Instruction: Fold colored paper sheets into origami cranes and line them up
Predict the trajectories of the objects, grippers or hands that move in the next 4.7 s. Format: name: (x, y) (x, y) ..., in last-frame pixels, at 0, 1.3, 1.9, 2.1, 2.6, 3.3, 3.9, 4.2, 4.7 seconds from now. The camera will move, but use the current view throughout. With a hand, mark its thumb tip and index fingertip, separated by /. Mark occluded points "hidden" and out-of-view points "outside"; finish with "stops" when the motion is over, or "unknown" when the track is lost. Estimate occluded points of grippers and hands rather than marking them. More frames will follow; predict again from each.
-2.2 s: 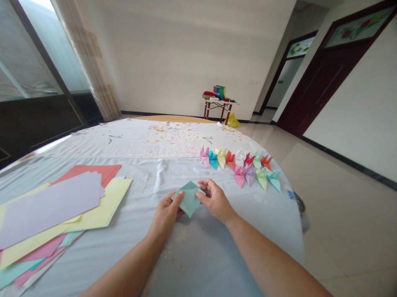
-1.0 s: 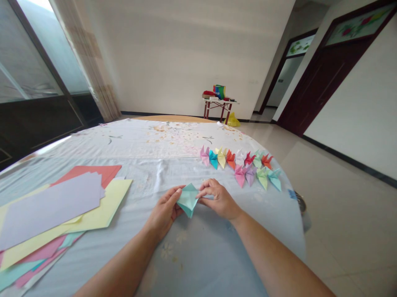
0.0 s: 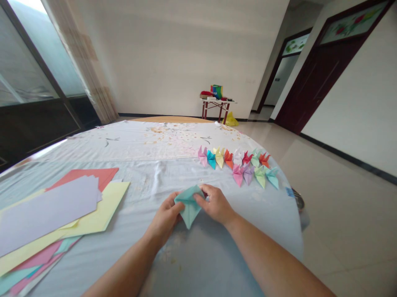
mint green folded paper: (189, 205) (189, 207) (190, 210) (190, 211) (187, 207) (185, 209) (185, 211) (186, 212) (184, 214)
left hand: (190, 204)/(190, 197) (188, 202)/(193, 199) (188, 201)/(190, 194) (190, 200)/(192, 196) (188, 197)/(188, 199) (190, 200)/(187, 198) (191, 201)/(188, 203) (189, 196)/(192, 202) (186, 194)/(188, 199)
right hand: (196, 196)/(195, 198) (194, 203)/(193, 194) (195, 201)/(199, 206) (194, 201)/(197, 200) (200, 187)/(194, 196) (197, 191)/(192, 199) (191, 201)/(193, 201) (190, 202)/(194, 202) (188, 207)/(188, 202)

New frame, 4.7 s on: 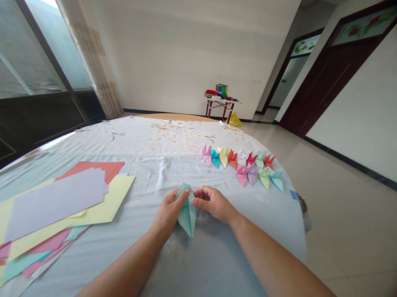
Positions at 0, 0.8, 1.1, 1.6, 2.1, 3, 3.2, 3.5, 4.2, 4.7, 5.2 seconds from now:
left hand: (191, 191)/(193, 196) (190, 191)/(190, 195) (188, 189)/(187, 193) (184, 187)/(184, 191) (186, 188)/(185, 191) (182, 185)/(185, 187) (181, 184)/(185, 184) (187, 187)/(186, 190) (192, 192)/(193, 194) (188, 188)/(192, 190) (188, 188)/(191, 189)

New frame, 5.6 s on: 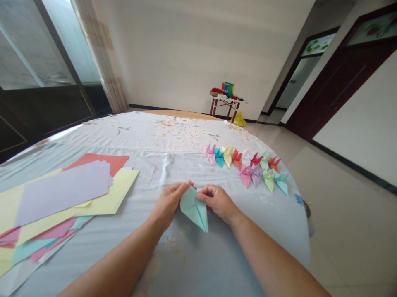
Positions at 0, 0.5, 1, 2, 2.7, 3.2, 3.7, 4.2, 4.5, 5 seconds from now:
mint green folded paper: (194, 208) (195, 201) (200, 190) (196, 201) (196, 201) (195, 203) (196, 202) stops
left hand: (190, 183)/(195, 189) (186, 181)/(195, 186) (192, 186)/(200, 188) (196, 192)/(197, 192) (196, 207)/(197, 202) (198, 211)/(196, 203) (196, 212)/(195, 203) (196, 212)/(196, 206) stops
right hand: (197, 196)/(200, 199) (199, 192)/(200, 195) (206, 184)/(205, 186) (199, 194)/(202, 190) (198, 199)/(202, 187) (198, 196)/(197, 189) (197, 195)/(194, 190) (198, 191)/(194, 185) (198, 189)/(194, 183) (197, 188)/(194, 182)

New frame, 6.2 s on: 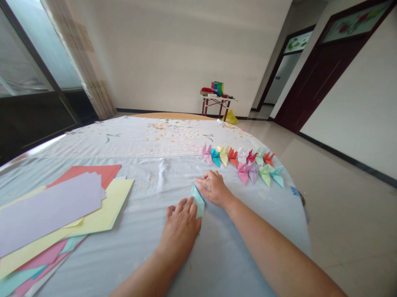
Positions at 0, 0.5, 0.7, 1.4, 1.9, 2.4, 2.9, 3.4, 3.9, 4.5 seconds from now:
left hand: (198, 217)/(198, 210) (202, 235)/(196, 211) (205, 239)/(197, 213) (194, 238)/(199, 214) (196, 258)/(204, 230) (201, 220)/(201, 208) (198, 223)/(200, 210) stops
right hand: (198, 187)/(193, 181) (196, 200)/(192, 192) (196, 200)/(192, 192) (196, 199)/(192, 192) (196, 200)/(192, 192) (196, 200)/(192, 192) (192, 197)/(195, 180) (195, 184)/(198, 180) (195, 191)/(198, 181) (194, 180)/(199, 179)

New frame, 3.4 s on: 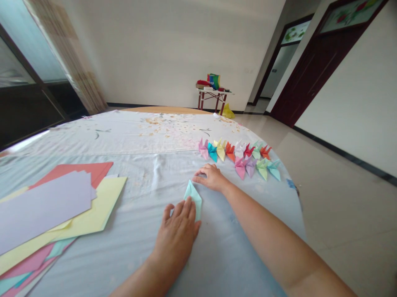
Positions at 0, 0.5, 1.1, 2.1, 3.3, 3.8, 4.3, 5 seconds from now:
mint green folded paper: (194, 199) (194, 198) (193, 198) (193, 197) (195, 205) (193, 206) (189, 199) (185, 196)
left hand: (197, 219)/(197, 205) (196, 219)/(199, 205) (196, 219)/(199, 205) (195, 220)/(199, 204) (192, 214)/(197, 202) (192, 206)/(195, 199) (187, 195)/(181, 182) (183, 191)/(186, 187)
right hand: (191, 180)/(194, 175) (192, 187)/(194, 177) (191, 176)/(195, 175) (197, 197)/(205, 190) (197, 229)/(205, 206) (193, 193)/(196, 195) (196, 191)/(192, 186) (194, 195)/(192, 186)

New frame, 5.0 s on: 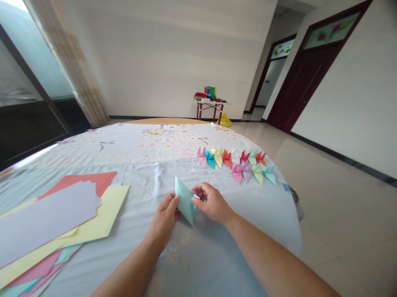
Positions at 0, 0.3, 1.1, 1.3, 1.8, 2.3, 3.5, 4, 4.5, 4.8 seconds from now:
mint green folded paper: (185, 201) (186, 201) (184, 201) (185, 201) (187, 204) (186, 203) (189, 205) (191, 204) (189, 206) (192, 213)
left hand: (183, 196)/(186, 193) (187, 198)/(185, 193) (179, 202)/(182, 191) (180, 200)/(183, 192) (180, 194)/(187, 192) (181, 195)/(186, 197) (185, 204)/(187, 197) (190, 200)/(186, 190) (190, 197)/(185, 198) (196, 203)/(193, 206)
right hand: (193, 200)/(192, 192) (195, 200)/(191, 197) (196, 206)/(191, 201) (196, 204)/(192, 202) (197, 205)/(199, 205) (198, 206)/(192, 200) (196, 203)/(190, 201) (196, 200)/(194, 202) (195, 197)/(195, 197) (193, 199)/(192, 197)

